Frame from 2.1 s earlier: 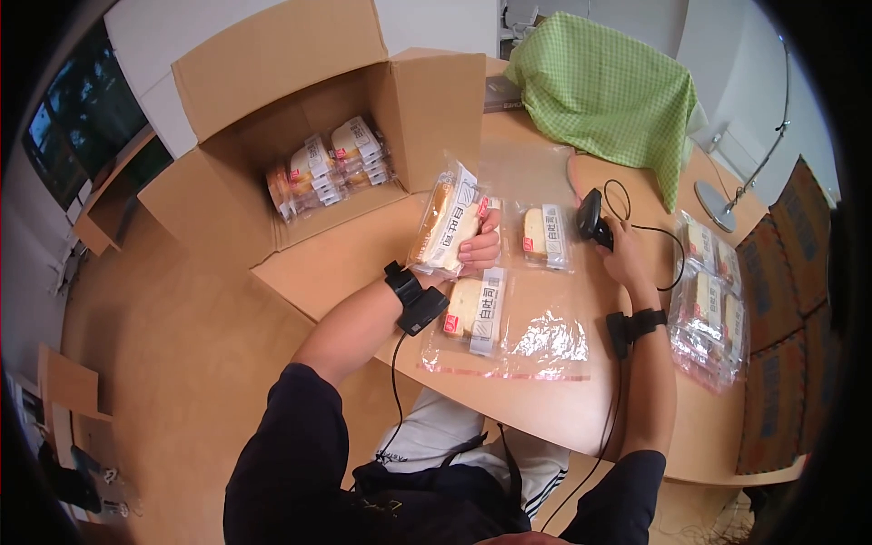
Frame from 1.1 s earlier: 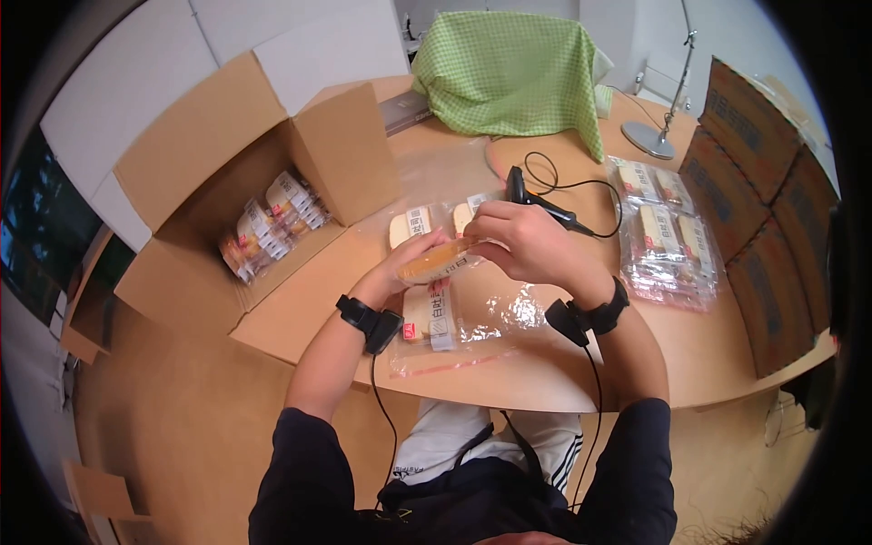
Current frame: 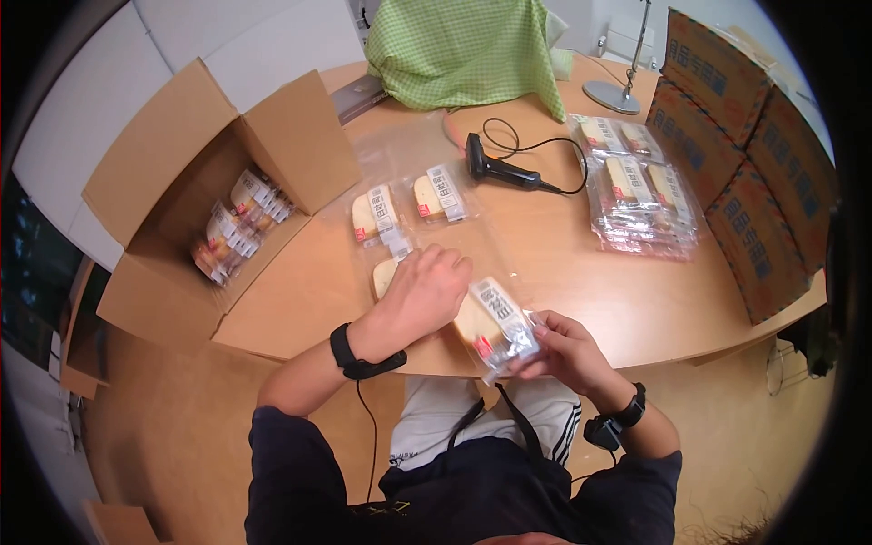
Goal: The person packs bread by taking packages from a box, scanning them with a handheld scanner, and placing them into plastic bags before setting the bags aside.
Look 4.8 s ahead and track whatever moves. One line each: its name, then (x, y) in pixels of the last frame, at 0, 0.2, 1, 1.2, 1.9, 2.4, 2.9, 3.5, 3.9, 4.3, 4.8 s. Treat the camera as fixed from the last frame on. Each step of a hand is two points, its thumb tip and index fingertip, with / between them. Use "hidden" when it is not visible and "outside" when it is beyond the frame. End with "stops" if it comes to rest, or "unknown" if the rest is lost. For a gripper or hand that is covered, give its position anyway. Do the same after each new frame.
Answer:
clear plastic bag of bread packets: (425, 248) (425, 243) (429, 241) (428, 241) (426, 245) (429, 249) (429, 257) (522, 198) (627, 158) (635, 169) (633, 164)
wrapped toast slice packet: (493, 324) (483, 282) (476, 251) (476, 251) (464, 255) (466, 265) (462, 276) (573, 215) (665, 171) stops
left hand: (461, 281)/(459, 273) (465, 282)/(466, 268) (450, 307)/(466, 273) (443, 303)/(452, 271) (349, 246)/(350, 235) (394, 251)/(381, 221) (395, 272)/(372, 221) (497, 184)/(463, 125) (616, 135)/(586, 88) (636, 194)/(630, 145) (651, 219)/(651, 172)
right hand: (537, 327)/(518, 328) (519, 328)/(514, 292) (456, 341)/(464, 296) (486, 345)/(478, 315) (461, 215)/(480, 230) (458, 226)/(468, 225) (464, 231)/(471, 212) (589, 165)/(588, 148) (674, 138)/(674, 129) (684, 161)/(687, 149) (695, 164)/(687, 154)

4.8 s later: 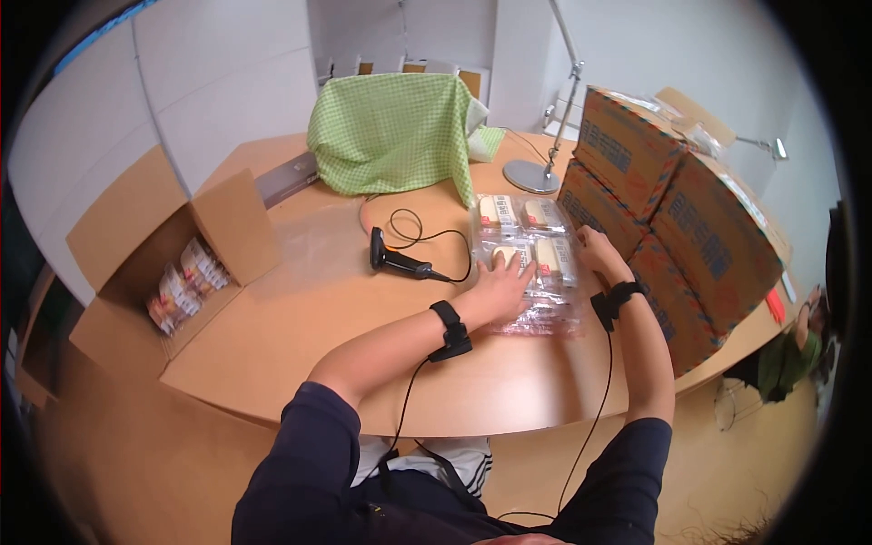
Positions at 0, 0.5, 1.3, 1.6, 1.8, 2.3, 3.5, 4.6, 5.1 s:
clear plastic bag with red strip: hidden hidden (299, 251) (310, 247) (311, 246) (304, 251) (313, 246) (330, 332) (301, 324)
left hand: (526, 305)/(530, 262) (469, 340)/(471, 295) (331, 280)/(328, 266) (339, 274)/(330, 251) (334, 274)/(324, 256) (323, 262)/(324, 267) (335, 266)/(341, 262) (324, 261)/(327, 257) (292, 265)/(295, 261)
right hand: (585, 247)/(581, 237) (549, 293)/(542, 284) (396, 316)/(391, 304) (387, 270)/(388, 245) (385, 268)/(388, 246) (387, 267)/(390, 247) (377, 244)/(372, 225) (338, 388)/(333, 356) (349, 385)/(343, 354)

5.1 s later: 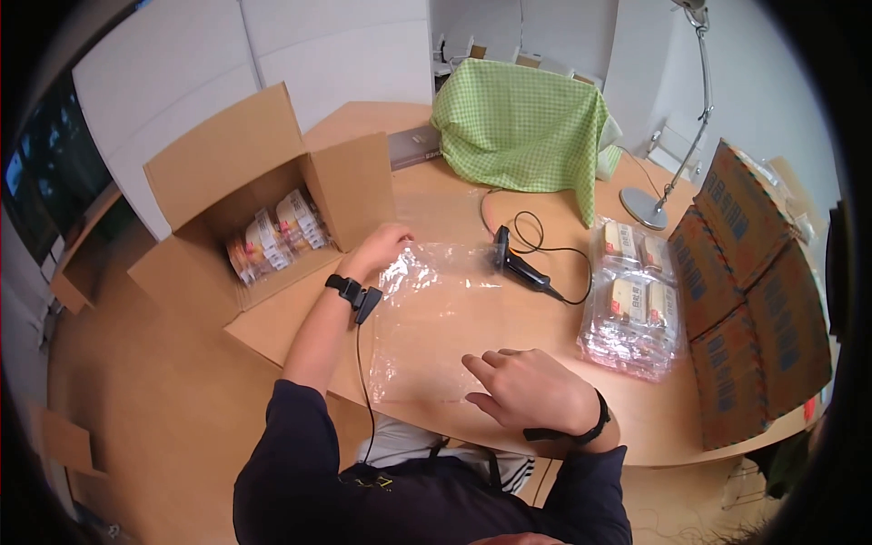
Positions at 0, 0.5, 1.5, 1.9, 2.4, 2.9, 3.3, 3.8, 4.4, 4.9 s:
black handheld barcode scanner: (518, 266) (518, 266) (518, 266) (518, 266) (507, 255) (505, 258) (507, 243) (498, 256) (497, 262) (512, 237)
clear plastic bag with red strip: (436, 324) (417, 321) (432, 329) stops
wrapped toast slice packet: (264, 234) (264, 234) (269, 237) (397, 265) (449, 230) (443, 241) (443, 241) (451, 249) (450, 252) (432, 241)
left hand: (410, 245)/(413, 241) (383, 247)/(384, 243) (280, 250)/(273, 237) (353, 250)/(351, 232) (430, 247)/(428, 227) (429, 261)/(430, 244) (429, 263)/(430, 245) (431, 270)/(435, 251) (431, 269)/(435, 252) (421, 258)/(424, 246)
right hand: (476, 400)/(475, 365) (481, 400)/(481, 368) (488, 387)/(497, 364) (471, 325)/(476, 304) (521, 263)/(532, 255) (514, 279)/(519, 257) (522, 271)/(520, 252) (523, 282)/(520, 262) (522, 286)/(520, 267) (514, 264)/(521, 235)

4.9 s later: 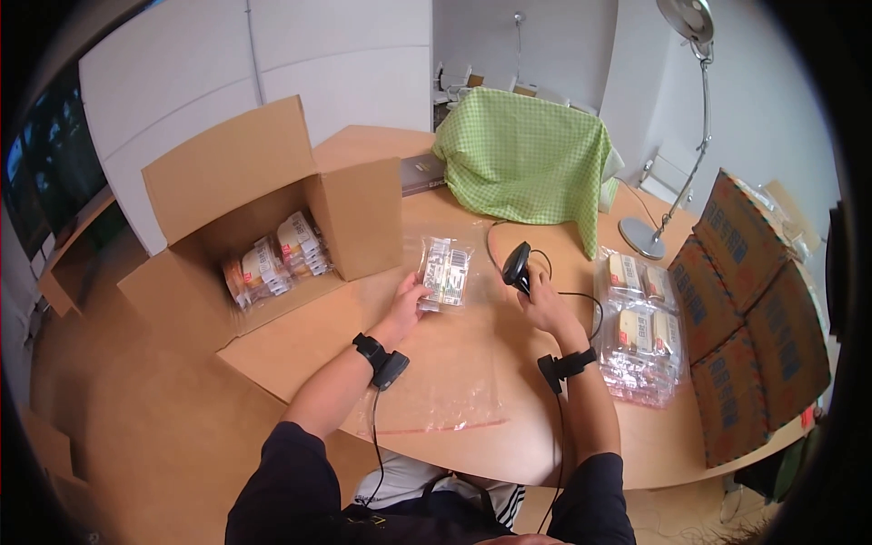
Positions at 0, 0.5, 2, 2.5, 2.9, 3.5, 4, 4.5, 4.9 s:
black handheld barcode scanner: (519, 270) (504, 285) (519, 293) stops
clear plastic bag with red strip: (439, 361) (439, 361) (439, 361) (439, 361) (438, 357) (445, 361) (441, 366) (428, 364) (425, 377)
wrapped toast slice packet: (444, 272) (446, 271) (466, 384) (454, 323) (464, 443) (476, 438) (453, 365) (399, 344) (395, 326)
left hand: (429, 290)/(433, 277) (429, 289)/(433, 278) (448, 405)/(454, 388) (423, 415)/(426, 390) (415, 427)/(422, 398) (422, 397)/(417, 397) (448, 397)/(449, 374) (436, 397)/(437, 368) (436, 404)/(438, 374)
right hand: (523, 297)/(530, 268) (518, 309)/(515, 280) (519, 320)/(487, 326) (498, 345)/(478, 336) (509, 442)/(482, 434) (505, 435)/(490, 418) (474, 395)/(469, 368) (432, 377)/(436, 360) (426, 410)/(407, 385)

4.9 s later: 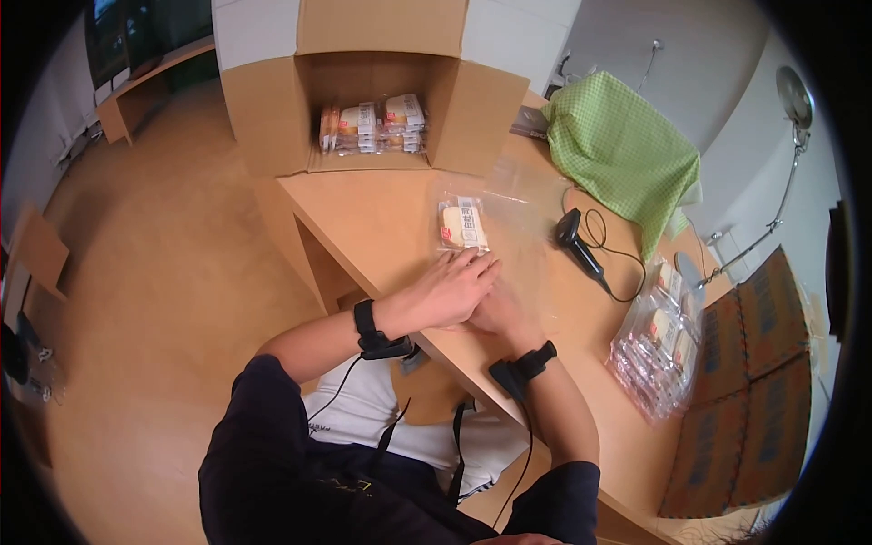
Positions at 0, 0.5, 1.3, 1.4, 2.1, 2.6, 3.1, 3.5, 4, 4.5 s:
black handheld barcode scanner: (578, 245) (578, 245) (578, 245) (578, 245) (578, 245) (578, 245) (575, 237) (576, 243) (583, 228) (582, 226)
clear plastic bag with red strip: (484, 259) (492, 254) (503, 269) stops
wrapped toast slice packet: (403, 110) (403, 110) (403, 110) (407, 109) (410, 101) (539, 191) (525, 196) stops
left hand: (480, 293)/(495, 264) (478, 295)/(493, 267) (374, 124)/(374, 107) (395, 128)/(400, 113) (409, 115)/(415, 99) (524, 187)/(526, 147) (512, 201)/(518, 192) stops
right hand: (460, 303)/(454, 272) (449, 298)/(443, 263) (496, 335)/(499, 299) (501, 337)/(504, 298) (579, 329)/(584, 290) (600, 225)/(622, 201) (578, 266)/(592, 244) (584, 266)/(588, 249) (591, 261)/(590, 239) (588, 260)/(589, 244)

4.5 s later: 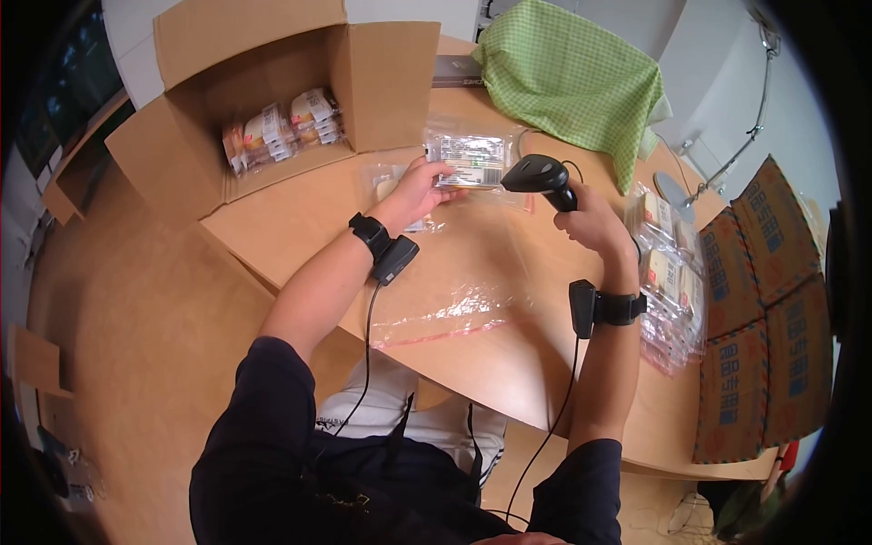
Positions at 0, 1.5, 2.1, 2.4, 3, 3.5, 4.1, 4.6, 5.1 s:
black handheld barcode scanner: (544, 180) (550, 206) stops
clear plastic bag with red strip: (447, 259) (447, 259) (447, 259) (435, 249) (432, 243) (434, 238) (424, 242) stops
wrapped toast slice packet: (469, 161) (546, 197) (511, 168) (512, 289) (487, 377) (465, 269) (445, 278) (463, 246) (455, 202)
left hand: (452, 168)/(457, 157) (486, 227)/(528, 209) (459, 252)/(470, 179) (421, 319)/(428, 279) (446, 292)/(444, 286) (451, 283)/(445, 275) (447, 298)/(444, 277) (451, 300)/(456, 271) (457, 296)/(460, 269)
right hand: (559, 219)/(558, 198) (541, 219)/(563, 187) (541, 200)/(537, 156) (549, 294)/(543, 259) (525, 368)/(509, 350) (500, 326)/(523, 281) (445, 341)/(445, 306) (439, 313)/(440, 268) (448, 266)/(447, 232)

